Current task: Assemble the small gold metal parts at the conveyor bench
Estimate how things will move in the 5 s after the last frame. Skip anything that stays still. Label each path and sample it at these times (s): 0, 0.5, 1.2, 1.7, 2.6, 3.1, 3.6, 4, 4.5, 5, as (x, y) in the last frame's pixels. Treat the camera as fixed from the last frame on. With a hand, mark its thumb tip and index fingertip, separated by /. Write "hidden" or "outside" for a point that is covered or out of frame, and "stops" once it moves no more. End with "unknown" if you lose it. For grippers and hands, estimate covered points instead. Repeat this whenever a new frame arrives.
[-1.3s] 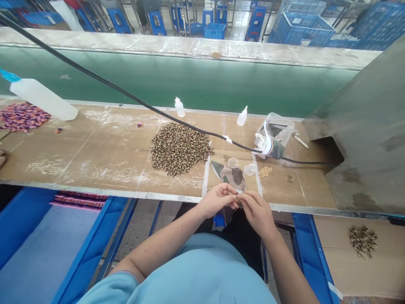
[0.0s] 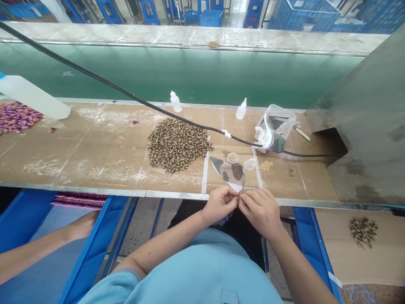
right hand: (241, 197)/(239, 203) (248, 196)/(246, 201) (243, 199)/(240, 199) (242, 200)/(240, 200) (243, 199)/(240, 201) (244, 197)/(240, 201) (243, 197)/(241, 201) (242, 193)/(239, 200) (245, 191)/(245, 194) (243, 196)/(244, 191)

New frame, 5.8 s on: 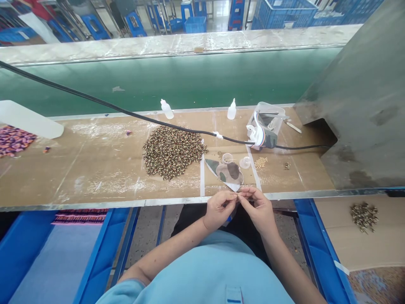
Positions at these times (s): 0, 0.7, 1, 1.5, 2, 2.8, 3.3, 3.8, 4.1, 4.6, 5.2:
small gold metal part: (239, 194) (237, 195) (239, 196) (240, 195) (242, 202) (289, 168) (287, 165) stops
left hand: (234, 201)/(238, 201) (239, 197)/(232, 196) (240, 197)/(233, 196) (238, 198)/(237, 196) (247, 209)/(238, 206) (245, 211)/(240, 211) (255, 210)/(255, 206) (251, 214)/(245, 214) (255, 213)/(245, 216) (255, 214)/(247, 218) (250, 202)/(249, 202)
right hand: (241, 197)/(241, 191) (245, 204)/(237, 196) (247, 204)/(241, 193) (247, 202)/(244, 193) (246, 208)/(242, 202) (293, 172)/(291, 169) (254, 206)/(253, 216) (249, 210)/(252, 219) (250, 210)/(252, 219) (248, 210)/(250, 222) (255, 200)/(255, 217)

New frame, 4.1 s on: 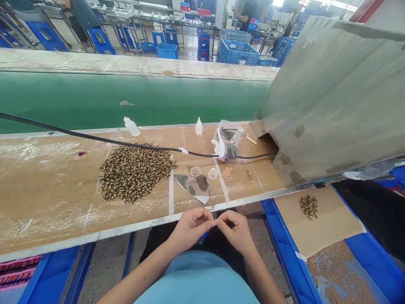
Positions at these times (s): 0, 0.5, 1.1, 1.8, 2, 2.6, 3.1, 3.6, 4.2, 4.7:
left hand: (218, 221)/(212, 226) (218, 222)/(213, 228) (214, 211)/(215, 211) (213, 214)/(214, 217) (212, 214)/(213, 220) (203, 206)/(201, 211) (200, 203)/(202, 207) stops
right hand: (216, 219)/(219, 229) (214, 220)/(218, 232) (219, 209)/(222, 225) (213, 215)/(218, 230) (212, 216)/(218, 231) (232, 183)/(227, 179) (223, 181)/(221, 170) (239, 184)/(239, 184) (228, 182)/(226, 184) (226, 183)/(225, 185)

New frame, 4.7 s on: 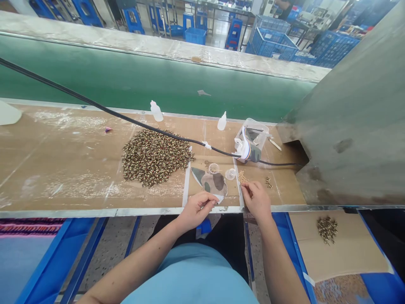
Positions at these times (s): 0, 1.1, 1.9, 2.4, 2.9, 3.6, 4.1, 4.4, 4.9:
tiny beige insert: (242, 184) (221, 194) (217, 195) stops
left hand: (214, 202)/(218, 204) (222, 196)/(221, 197) (218, 194)/(217, 196) (218, 195)/(218, 197) (218, 196)/(217, 199) (215, 194)/(216, 199) stops
right hand: (243, 186)/(241, 188) (224, 195)/(223, 197) (221, 200)/(216, 195) (220, 198)/(218, 199) stops

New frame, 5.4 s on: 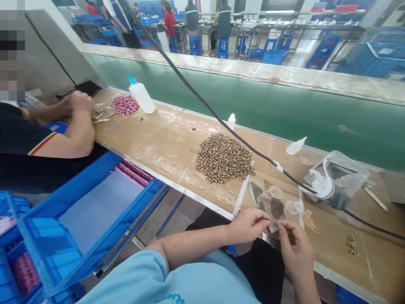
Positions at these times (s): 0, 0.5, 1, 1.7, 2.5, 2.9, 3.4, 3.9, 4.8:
small gold metal part: hidden hidden hidden (255, 207) (272, 218) stops
tiny beige insert: (277, 222) (284, 221) (285, 221) (287, 221) (291, 220) (301, 216) (302, 205) stops
left hand: (268, 223)/(274, 227) (219, 182)/(222, 182) (226, 183)/(226, 186) (257, 212)/(254, 209) (273, 212)/(267, 211) (274, 216)/(269, 215) stops
right hand: (279, 225)/(276, 225) (285, 224)/(283, 224) (287, 223)/(284, 224) (289, 223)/(284, 224) (293, 222)/(289, 224) (303, 219)/(300, 221) (306, 204)/(305, 210) (308, 205)/(306, 211) (311, 207)/(305, 211)

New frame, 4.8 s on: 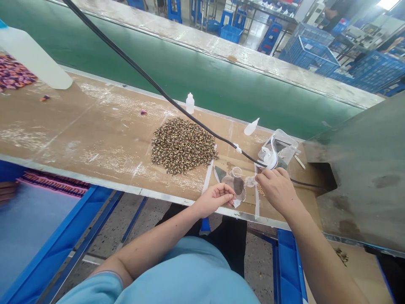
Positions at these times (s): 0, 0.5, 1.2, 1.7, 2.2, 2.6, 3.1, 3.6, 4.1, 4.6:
tiny beige insert: (255, 178) (255, 178) (254, 178) (259, 178) (266, 185) (264, 185) (258, 178) (256, 178) (258, 178) (255, 179)
right hand: (263, 179)/(260, 183) (263, 178)/(260, 183) (263, 178)/(259, 183) (261, 177)/(261, 182) (268, 187)/(269, 193) (267, 186)/(266, 192) (261, 177)/(259, 181) stops

